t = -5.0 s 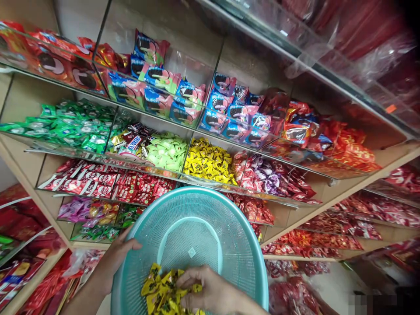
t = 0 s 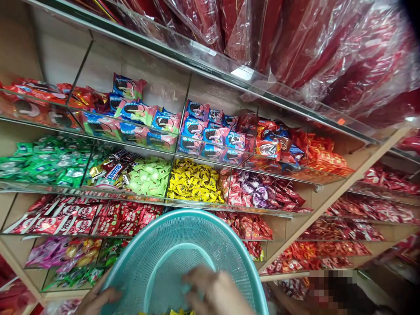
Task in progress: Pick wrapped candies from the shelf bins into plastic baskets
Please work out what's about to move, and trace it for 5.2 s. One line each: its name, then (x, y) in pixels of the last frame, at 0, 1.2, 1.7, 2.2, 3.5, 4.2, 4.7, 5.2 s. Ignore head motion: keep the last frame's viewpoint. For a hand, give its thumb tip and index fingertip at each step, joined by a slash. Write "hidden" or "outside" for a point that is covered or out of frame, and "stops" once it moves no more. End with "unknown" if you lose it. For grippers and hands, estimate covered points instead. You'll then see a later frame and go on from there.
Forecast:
teal plastic basket: (184, 267) hidden hidden (182, 299) hidden (220, 290) outside outside
yellow wrapped candies: hidden (205, 179) (210, 176) (206, 254) hidden hidden hidden hidden
right hand: (187, 300)/(175, 287) (205, 183)/(205, 181) (208, 178)/(211, 178) (204, 250)/(206, 248) unknown

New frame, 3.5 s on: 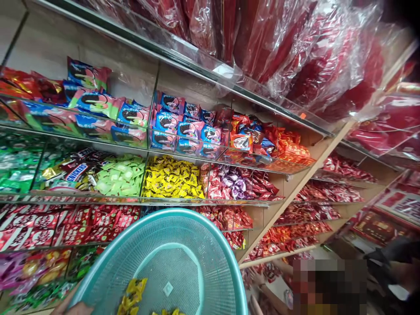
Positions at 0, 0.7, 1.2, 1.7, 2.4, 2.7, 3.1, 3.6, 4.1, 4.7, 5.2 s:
teal plastic basket: hidden (199, 281) outside outside (165, 299) (163, 299) (161, 297) (159, 298) outside (159, 294) (161, 275)
yellow wrapped candies: hidden hidden hidden hidden hidden hidden hidden (180, 179) (151, 279) hidden hidden

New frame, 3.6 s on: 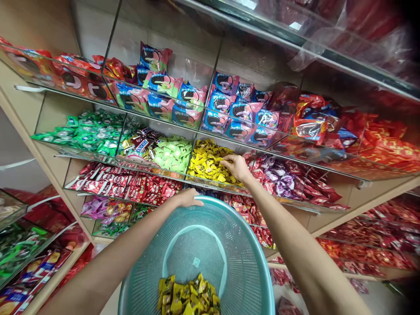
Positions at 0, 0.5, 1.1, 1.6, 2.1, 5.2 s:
teal plastic basket: (196, 261) (198, 281) (196, 258) (198, 243) (203, 222) (204, 222)
yellow wrapped candies: (220, 163) (194, 244) hidden hidden hidden hidden
right hand: (220, 161)/(220, 161) (197, 243)/(199, 248) (167, 293)/(170, 271) (210, 177)/(210, 165) (209, 171)/(210, 164) (208, 226)/(205, 217)

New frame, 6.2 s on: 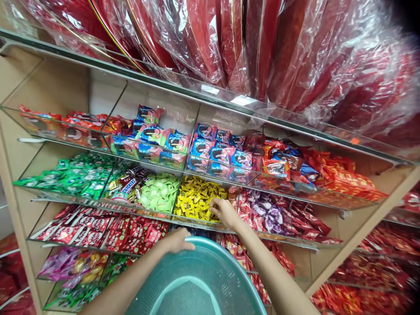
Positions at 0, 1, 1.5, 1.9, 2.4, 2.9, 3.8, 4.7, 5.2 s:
teal plastic basket: (194, 283) (187, 306) (188, 305) (189, 303) (188, 312) outside outside outside outside
yellow wrapped candies: (211, 208) (198, 266) hidden hidden hidden hidden hidden hidden hidden
yellow wrapped candies: hidden hidden hidden hidden hidden hidden hidden (213, 198) (178, 309)
right hand: (212, 209)/(211, 211) (204, 261)/(206, 265) unknown

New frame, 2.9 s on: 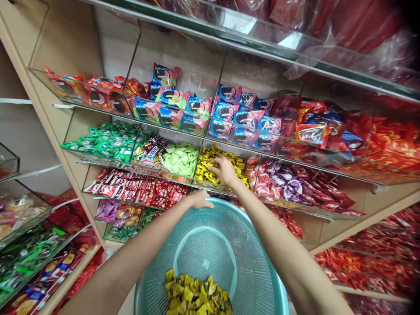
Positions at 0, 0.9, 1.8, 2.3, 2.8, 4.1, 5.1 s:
teal plastic basket: (209, 262) (208, 257) (208, 261) (212, 292) (213, 286) (206, 257) (209, 246)
yellow wrapped candies: hidden hidden (231, 165) (203, 244) (166, 289) hidden hidden
right hand: (209, 168)/(210, 163) (214, 172)/(217, 163) (229, 162)/(233, 162) (206, 245)/(204, 235) (168, 286)/(175, 284) (237, 183)/(238, 175) (230, 172)/(233, 168)

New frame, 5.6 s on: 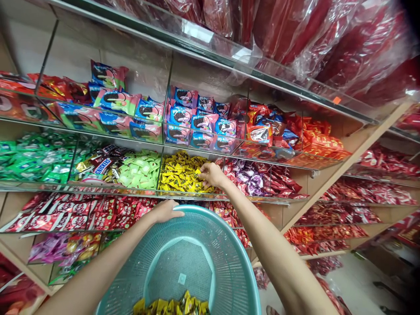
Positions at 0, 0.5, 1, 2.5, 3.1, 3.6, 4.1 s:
teal plastic basket: (180, 265) (180, 272) (178, 269) (179, 276) (187, 308) (178, 273) (180, 261)
yellow wrapped candies: (198, 173) (178, 241) (138, 312) hidden hidden hidden hidden
yellow wrapped candies: hidden hidden hidden (199, 173) outside hidden hidden
right hand: (196, 176)/(200, 174) (185, 242)/(184, 235) outside (201, 173)/(201, 172) outside outside (200, 177)/(205, 175)

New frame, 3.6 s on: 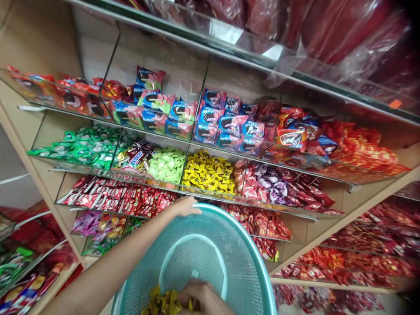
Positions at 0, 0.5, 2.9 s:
teal plastic basket: (194, 265) (196, 254) (203, 221)
right hand: outside/(178, 306) (220, 176)/(225, 175) (213, 173)/(215, 166)

